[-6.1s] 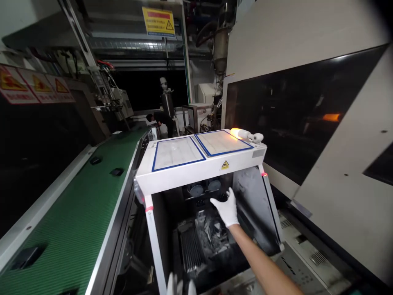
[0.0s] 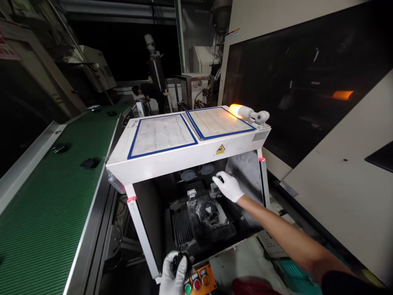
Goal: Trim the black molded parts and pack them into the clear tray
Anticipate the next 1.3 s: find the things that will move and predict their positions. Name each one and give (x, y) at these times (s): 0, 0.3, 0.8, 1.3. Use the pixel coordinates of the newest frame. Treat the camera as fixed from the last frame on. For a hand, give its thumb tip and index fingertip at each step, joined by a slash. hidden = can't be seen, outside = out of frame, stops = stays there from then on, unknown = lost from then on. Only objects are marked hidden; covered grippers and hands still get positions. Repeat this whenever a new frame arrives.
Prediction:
black molded part: (179, 264) (184, 252) (193, 253) (189, 194)
black molded part: (220, 180) (212, 183) (211, 185) (212, 187)
left hand: (185, 251)/(180, 251) (186, 242)/(181, 245) (194, 244)/(191, 243) (193, 190)/(191, 188)
right hand: (214, 181)/(215, 181) (210, 191)/(211, 182) (213, 192)/(212, 186) (212, 197)/(209, 183)

